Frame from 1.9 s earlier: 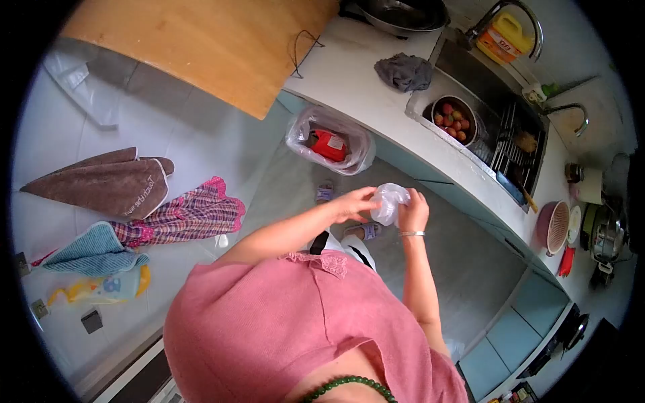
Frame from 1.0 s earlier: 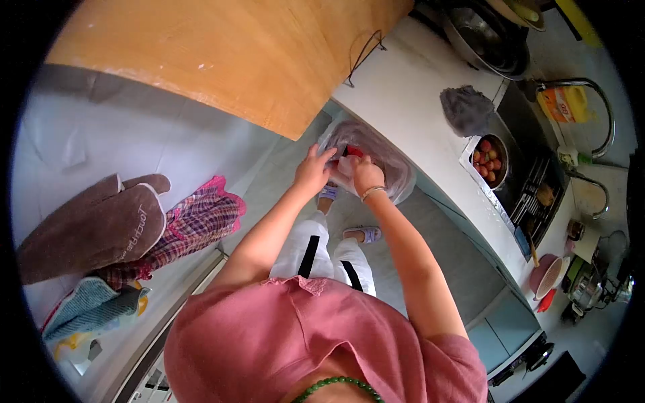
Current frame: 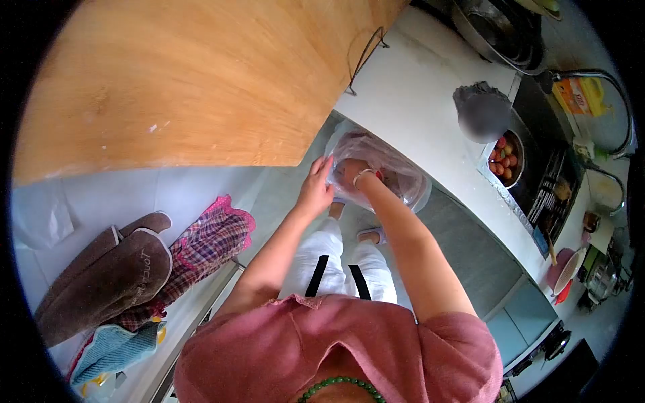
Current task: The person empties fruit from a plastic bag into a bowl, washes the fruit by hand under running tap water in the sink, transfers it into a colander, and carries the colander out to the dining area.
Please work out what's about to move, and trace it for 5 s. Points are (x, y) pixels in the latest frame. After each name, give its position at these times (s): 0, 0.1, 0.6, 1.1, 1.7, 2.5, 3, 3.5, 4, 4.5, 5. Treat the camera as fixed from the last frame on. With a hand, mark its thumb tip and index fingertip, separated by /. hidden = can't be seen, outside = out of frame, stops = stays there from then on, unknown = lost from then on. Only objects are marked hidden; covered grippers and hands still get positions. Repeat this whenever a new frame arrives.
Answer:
trash bin with plastic liner: (375, 169) (376, 169) (379, 172) (385, 181) (407, 192) (387, 173) stops
small red fruit: hidden hidden hidden hidden hidden (518, 148) (519, 147) (520, 147) (531, 146) (575, 151) (574, 144)
left hand: (330, 185)/(331, 156) (330, 184)/(332, 156) (331, 184)/(334, 157) (335, 187)/(336, 160) (388, 166)/(384, 154) (512, 162)/(514, 152) (531, 142)/(531, 135) (521, 146)/(514, 147) (527, 146)/(526, 139) (573, 101)/(579, 90) (554, 80)/(550, 79)
right hand: (343, 175)/(345, 164) (345, 179)/(345, 169) (340, 181)/(343, 176) (387, 220)/(382, 210) (435, 234)/(427, 221) (539, 219)/(537, 213) (545, 219)/(543, 215) (547, 213)/(546, 208) (548, 186)/(544, 182) (579, 148)/(573, 144) (579, 142)/(572, 137)

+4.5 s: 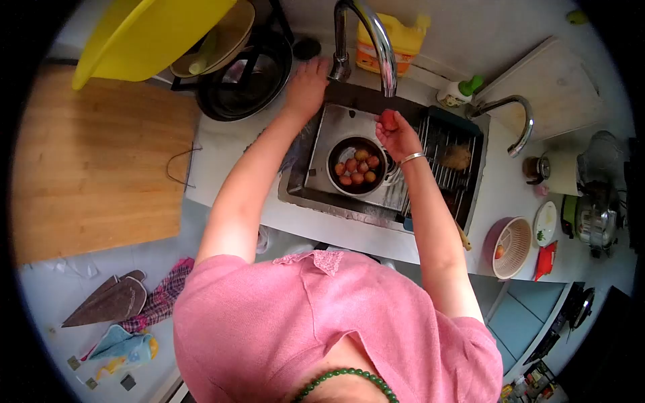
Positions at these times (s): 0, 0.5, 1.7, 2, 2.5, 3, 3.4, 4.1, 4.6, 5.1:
small red fruit: (388, 120) (375, 116) (367, 109) (372, 112) (379, 118) (374, 112) hidden hidden hidden (512, 231)
left hand: (326, 81)/(328, 63) (310, 78)/(310, 79) (379, 105)/(381, 98) (378, 102)/(386, 101) (377, 106)/(387, 104) (377, 112)/(376, 102) (372, 99)/(375, 102) (370, 101)/(381, 101) (374, 121)/(382, 122) (320, 99)/(308, 82)
right hand: (397, 111)/(385, 114) (389, 107)/(371, 109) (379, 104)/(367, 104) (381, 106)/(378, 104) (392, 101)/(382, 105) (388, 102)/(369, 105) (377, 111)/(379, 107) (371, 112)/(378, 107) (382, 143)/(386, 136) (510, 230)/(519, 225)

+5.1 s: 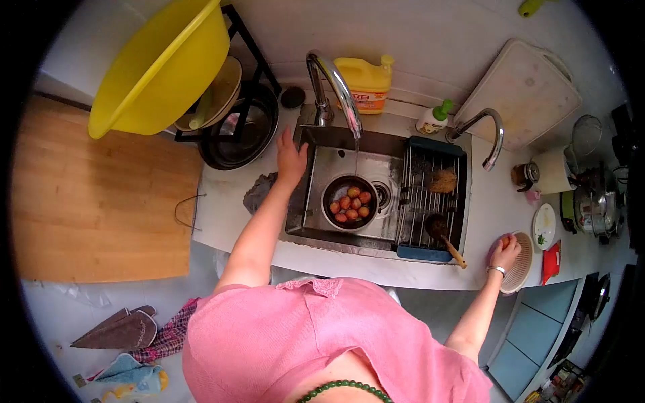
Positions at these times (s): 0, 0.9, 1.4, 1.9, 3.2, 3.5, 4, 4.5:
small yellow-red fruit: hidden hidden hidden hidden hidden hidden (355, 201) (350, 164)
left hand: (305, 145)/(294, 130) (307, 129)/(308, 128) (306, 128)/(308, 127) (306, 128)/(306, 128) (314, 129)/(311, 128) (330, 140)/(325, 136) (354, 192)/(353, 185) (350, 169)/(350, 160)
right hand: (503, 241)/(511, 234) (493, 252)/(501, 248) (491, 254)/(500, 248) (494, 251)/(511, 245) (490, 235)/(507, 228) (471, 226)/(484, 217) (375, 206)/(379, 200) (362, 179)/(365, 178)

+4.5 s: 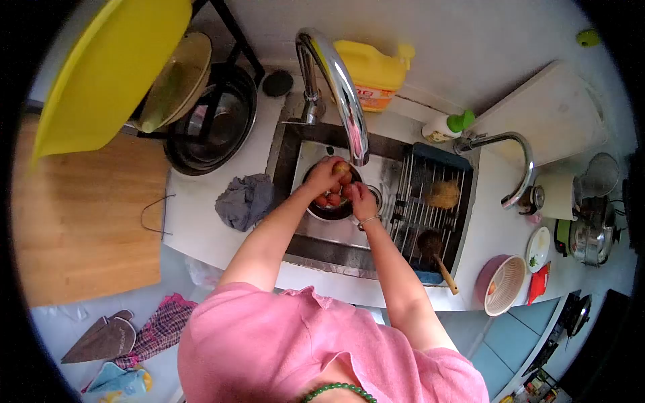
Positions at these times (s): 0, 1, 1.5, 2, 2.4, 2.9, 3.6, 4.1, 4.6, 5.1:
small yellow-red fruit: (341, 168) hidden hidden (349, 166) (349, 168) (354, 159) (331, 177) (510, 278) (499, 277) (499, 277)
small red-orange fruit: hidden hidden hidden hidden hidden hidden hidden (321, 187) (338, 175) (342, 173)
left hand: (340, 174)/(341, 163) (344, 145)/(359, 151) (354, 160)/(347, 159) (357, 181)/(352, 143) (355, 181)/(351, 157) (349, 160)/(351, 145) (339, 155)/(349, 152) (324, 185)/(321, 182) (341, 179)/(334, 169) (355, 178)/(347, 158)
right hand: (353, 187)/(356, 185) (339, 160)/(345, 162) (358, 160)/(349, 160) (379, 151)/(340, 145) (372, 154)/(341, 157) (373, 147)/(347, 146) (333, 190)/(341, 173) (504, 275)/(515, 269) (516, 269)/(523, 264) (361, 159)/(335, 165)

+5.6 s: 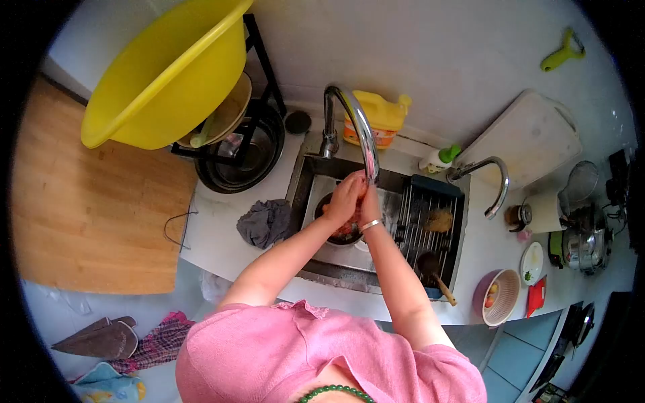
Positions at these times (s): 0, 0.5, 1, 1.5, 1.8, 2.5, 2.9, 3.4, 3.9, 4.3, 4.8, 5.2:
small red-orange fruit: (361, 192) (365, 193) (365, 193) (364, 192) (362, 191) (424, 230) (492, 300) (489, 311) stops
small orange-yellow fruit: hidden hidden hidden hidden hidden hidden hidden (348, 197) (354, 182) (359, 188) (364, 186) (364, 188)
left hand: (359, 180)/(364, 178) (364, 184)/(365, 176) (358, 177)/(363, 179) (362, 184)/(364, 179) (366, 187)/(362, 182) (341, 195)/(343, 197) (349, 221)/(347, 215) (356, 203)/(350, 194) (366, 183)/(361, 177) (363, 176)/(366, 172) (357, 176)/(362, 174) (363, 182)/(364, 179)
right hand: (367, 177)/(357, 176) (379, 175)/(366, 179) (368, 189)/(363, 185) (371, 185)/(362, 186) (376, 177)/(359, 181) (424, 233)/(428, 225) (503, 294)/(504, 299) (426, 227)/(422, 227) (348, 182)/(349, 177) (358, 181)/(355, 182) (371, 176)/(368, 176) (360, 185)/(364, 178)

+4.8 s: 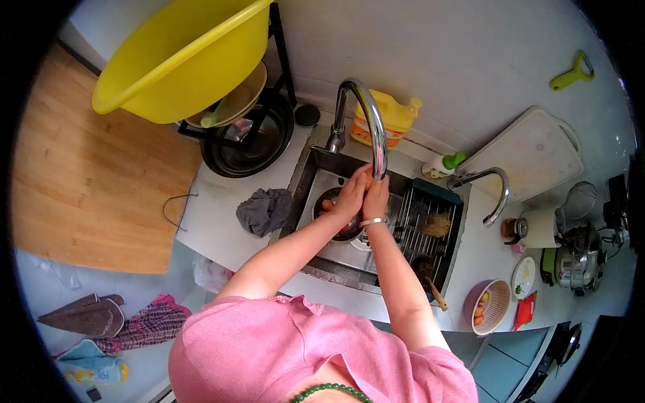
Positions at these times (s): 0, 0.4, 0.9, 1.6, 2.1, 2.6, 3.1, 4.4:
small orange-yellow fruit: (369, 182) (369, 184) (368, 187) (364, 193) (360, 197) (488, 297) (484, 301) (484, 301)
small red-orange fruit: hidden hidden hidden hidden hidden (329, 211) (342, 195) hidden
left hand: (362, 172)/(368, 171) (368, 179)/(369, 177) (374, 185)/(377, 167) (366, 181)/(372, 172) (356, 176)/(369, 182) (334, 207)/(330, 201) (343, 200)/(342, 189) (360, 163)/(369, 167)
right hand: (376, 174)/(373, 174) (364, 182)/(368, 176) (378, 173)/(358, 180) (361, 179)/(353, 187) (365, 209)/(366, 193) (485, 295)/(496, 295) (415, 222)/(415, 219) (359, 176)/(362, 176)

